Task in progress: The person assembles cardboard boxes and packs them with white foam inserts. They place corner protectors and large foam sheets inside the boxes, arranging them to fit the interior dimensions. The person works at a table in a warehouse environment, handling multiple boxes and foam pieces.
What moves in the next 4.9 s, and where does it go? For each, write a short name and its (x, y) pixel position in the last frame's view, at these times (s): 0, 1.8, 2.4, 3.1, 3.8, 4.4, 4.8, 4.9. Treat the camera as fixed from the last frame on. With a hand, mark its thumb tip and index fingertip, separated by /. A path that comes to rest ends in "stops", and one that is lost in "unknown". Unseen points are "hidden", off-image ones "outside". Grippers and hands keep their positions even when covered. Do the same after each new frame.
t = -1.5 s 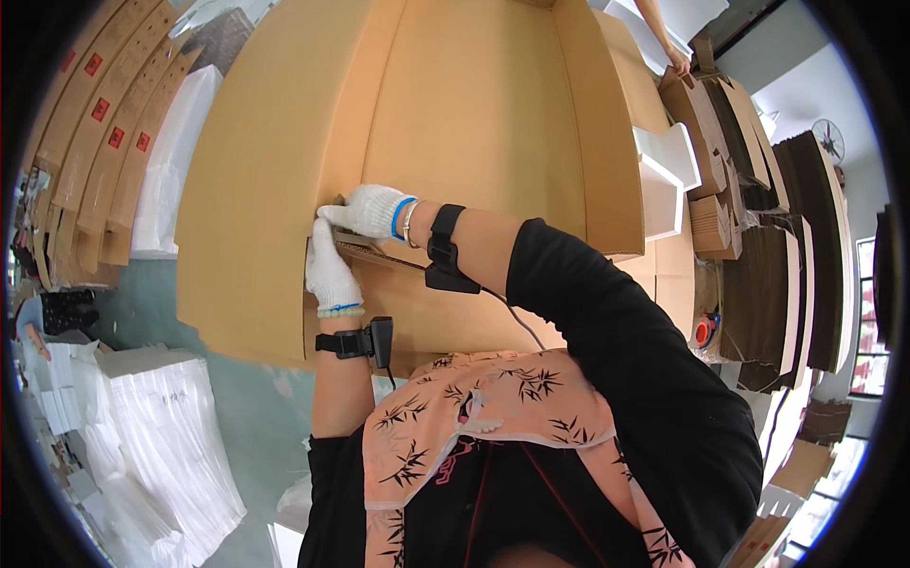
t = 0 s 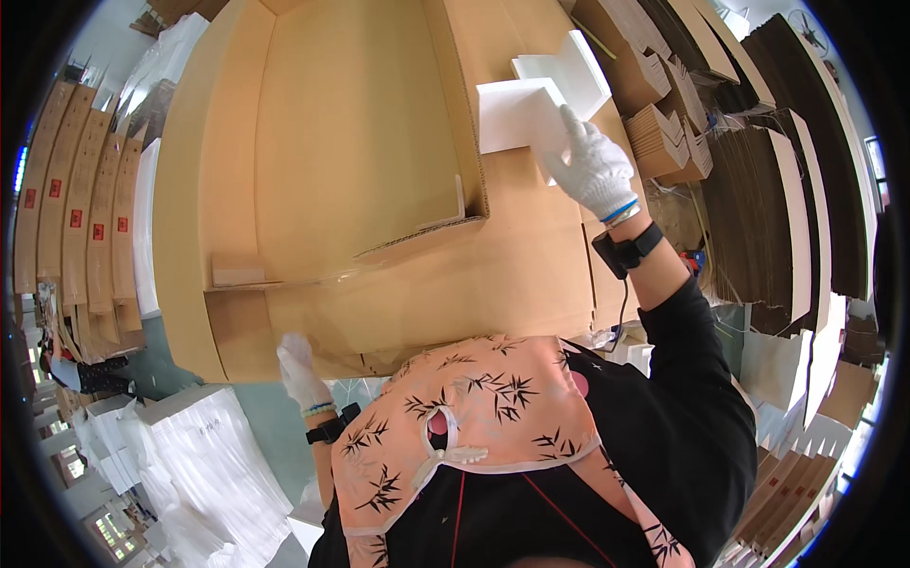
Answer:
long cardboard strip: hidden (781, 213) (822, 209) (275, 208) (365, 255) (397, 250) stops
white foam corner protector: (519, 116) (519, 116) (519, 116) (519, 116) (519, 116) (663, 217) (626, 198) (626, 192)
white foam corner protector: (569, 82) (569, 82) (569, 82) (569, 82) (569, 82) (569, 82) (608, 197) (610, 191)
left hand: (276, 348)/(286, 335) (291, 323)/(301, 327) (298, 325)/(306, 316) (161, 277)/(173, 248) (274, 294)/(254, 255) (273, 301)/(260, 265) (266, 313)/(249, 269) (267, 312)/(249, 269)
right hand: (561, 144)/(566, 111) (782, 301)/(792, 311) (810, 287)/(813, 275) (389, 262)/(337, 207) (448, 237)/(436, 221) (656, 254)/(677, 238) (615, 252)/(657, 222) (612, 246)/(658, 220)

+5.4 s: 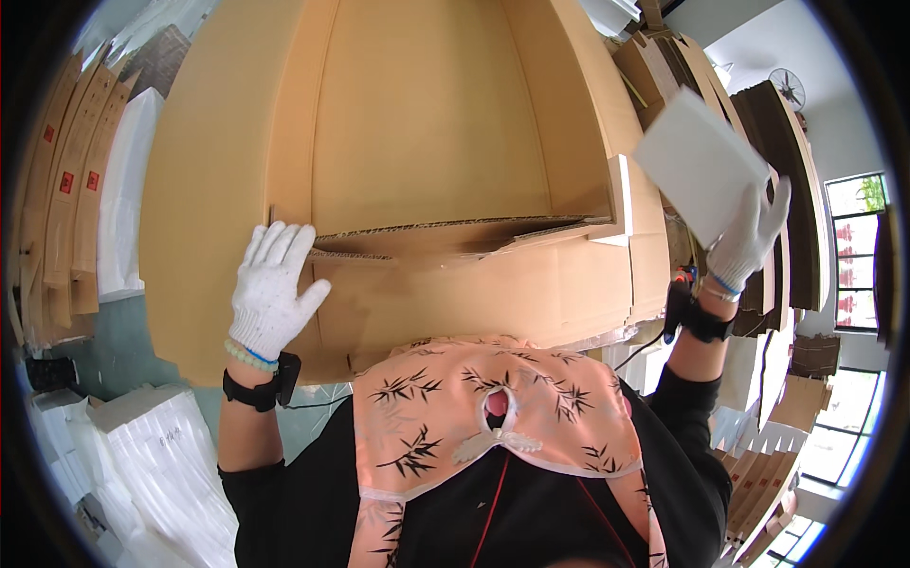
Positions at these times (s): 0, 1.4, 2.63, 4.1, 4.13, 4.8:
white foam corner protector: (700, 163) (313, 208) stops
white foam corner protector: (711, 159) (562, 191) (558, 180) stops
small flat white foam pad: hidden hidden (634, 352) (414, 180) (413, 181) (396, 164)
left hand: (316, 284)/(303, 229) (301, 279)/(286, 232) (410, 321)/(392, 253) (453, 312)/(476, 272) (453, 312)/(476, 272) (441, 305)/(458, 262)
right hand: (745, 183)/(770, 179) (545, 201)/(548, 165) (624, 371)/(613, 373) (470, 183)/(460, 168) (470, 185)/(461, 172) (565, 392)/(567, 387)

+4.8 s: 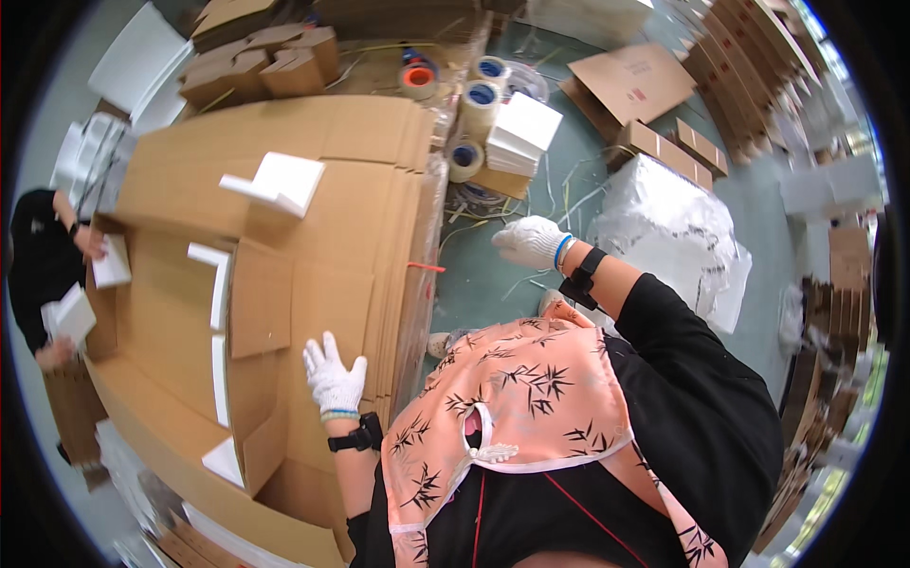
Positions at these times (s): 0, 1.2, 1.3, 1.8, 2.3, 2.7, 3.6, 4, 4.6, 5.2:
large clear printed plastic bag: (665, 241) (678, 257) (691, 245) (666, 246) (670, 242) (666, 228) (680, 221) stops
nested stack of white foam corners: hidden hidden hidden (674, 222) (654, 235) (659, 227) (664, 230) (656, 230) (652, 222) (659, 263)
left hand: (360, 362)/(323, 334) (629, 305)/(622, 305) (634, 297)/(632, 300) (619, 186)/(610, 174) (620, 230)/(601, 219) (611, 161)/(603, 158) (650, 216)/(633, 215) (633, 232)/(618, 220) (641, 220)/(627, 212) (647, 252)/(635, 241)
right hand: (505, 254)/(503, 246) (646, 234)/(641, 237) (653, 217)/(648, 215) (660, 211)/(656, 207) (673, 254)/(676, 263) (676, 240)/(681, 250) (682, 242)/(679, 254) (675, 246)/(675, 252) (680, 242)/(679, 243) (691, 296)/(690, 300)

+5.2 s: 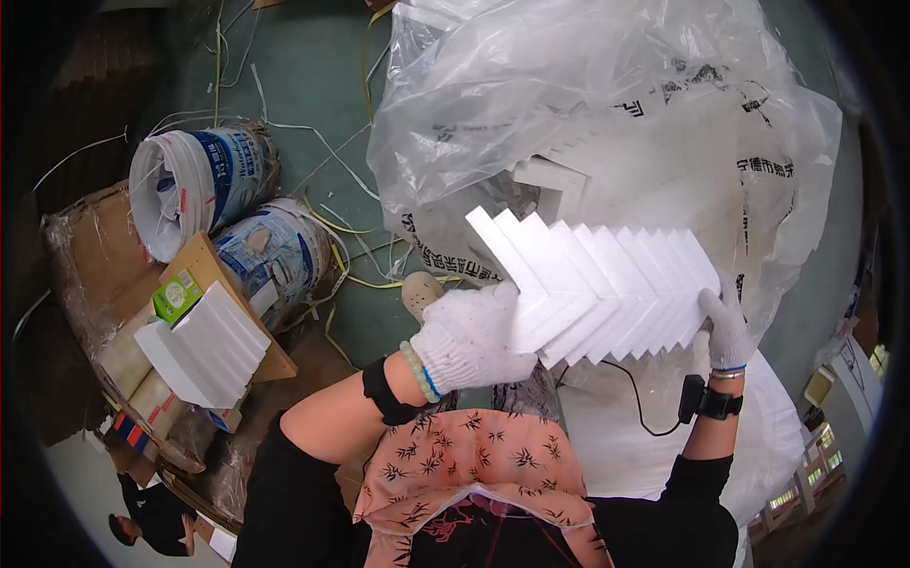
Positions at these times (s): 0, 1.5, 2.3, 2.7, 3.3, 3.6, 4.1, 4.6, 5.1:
nested stack of white foam corners: (597, 287) (206, 556) (202, 543) stops
left hand: (527, 353)/(497, 309) outside/(228, 562) (240, 526)/(244, 513) (291, 554)/(301, 552) outside outside outside outside outside
right hand: (708, 295)/(713, 269) (174, 529)/(159, 515) (130, 507)/(123, 502) unknown

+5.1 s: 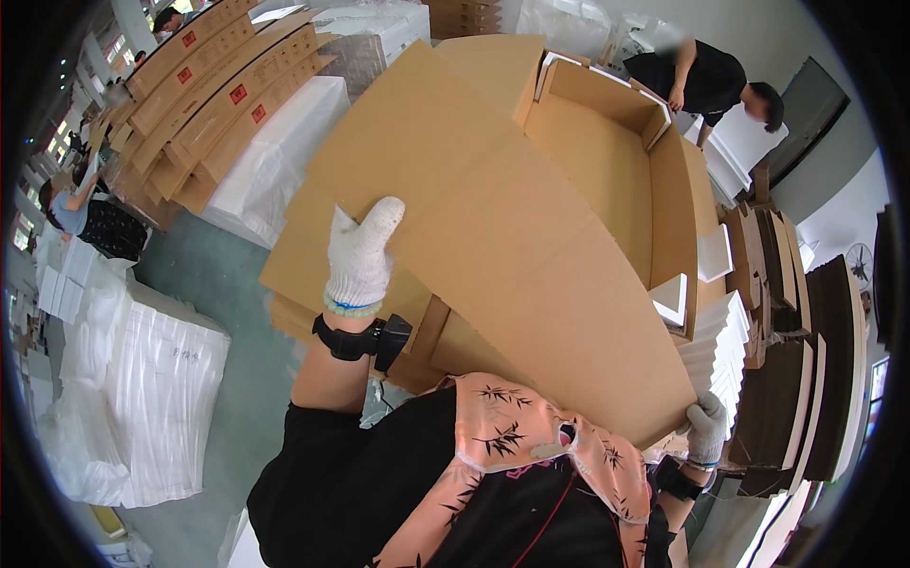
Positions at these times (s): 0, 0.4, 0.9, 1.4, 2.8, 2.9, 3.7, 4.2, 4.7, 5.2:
long creased cardboard strip: (505, 248) (514, 262) (569, 250) (592, 269) (591, 274) (593, 273) (559, 271) (577, 260) stops
large white foam sheet: hidden hidden hidden hidden hidden hidden hidden outside (286, 562) outside
left hand: (392, 202)/(379, 163) (414, 233)/(413, 220) (379, 219)/(377, 200) (433, 252)/(436, 241) (537, 168)/(510, 181) (538, 174)/(509, 186) (489, 263)/(479, 253) (274, 544)/(261, 546) (332, 527)/(303, 539) (313, 549)/(292, 544)
right hand: (693, 411)/(685, 400) (699, 413)/(701, 390) (687, 421)/(675, 371) (726, 372)/(727, 363) (689, 300)/(703, 275) (695, 298)/(708, 271) (612, 303)/(608, 296) (610, 261)/(611, 257) (506, 372)/(502, 351) (302, 536)/(304, 540)

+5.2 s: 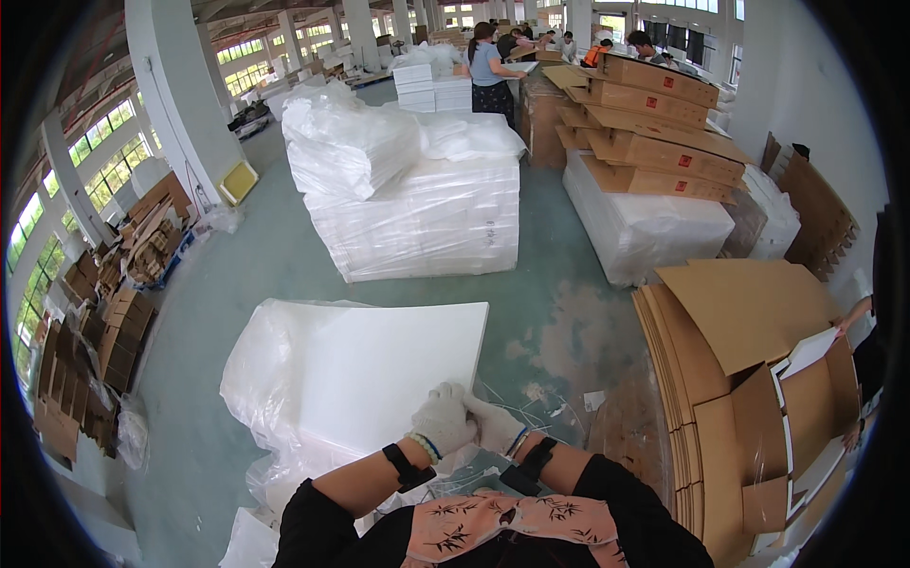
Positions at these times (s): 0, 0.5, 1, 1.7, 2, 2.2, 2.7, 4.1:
large white foam sheet: (391, 372) (640, 337) hidden (814, 392) (808, 409) (805, 412) (810, 422) hidden
left hand: (476, 416)/(461, 394) (650, 423)/(663, 401) (773, 426)/(787, 413) (768, 422)/(775, 414) (768, 421)/(769, 413) (774, 407)/(776, 401) (689, 400)/(687, 389) outside
right hand: (470, 401)/(455, 404) (748, 428)/(739, 414) unknown

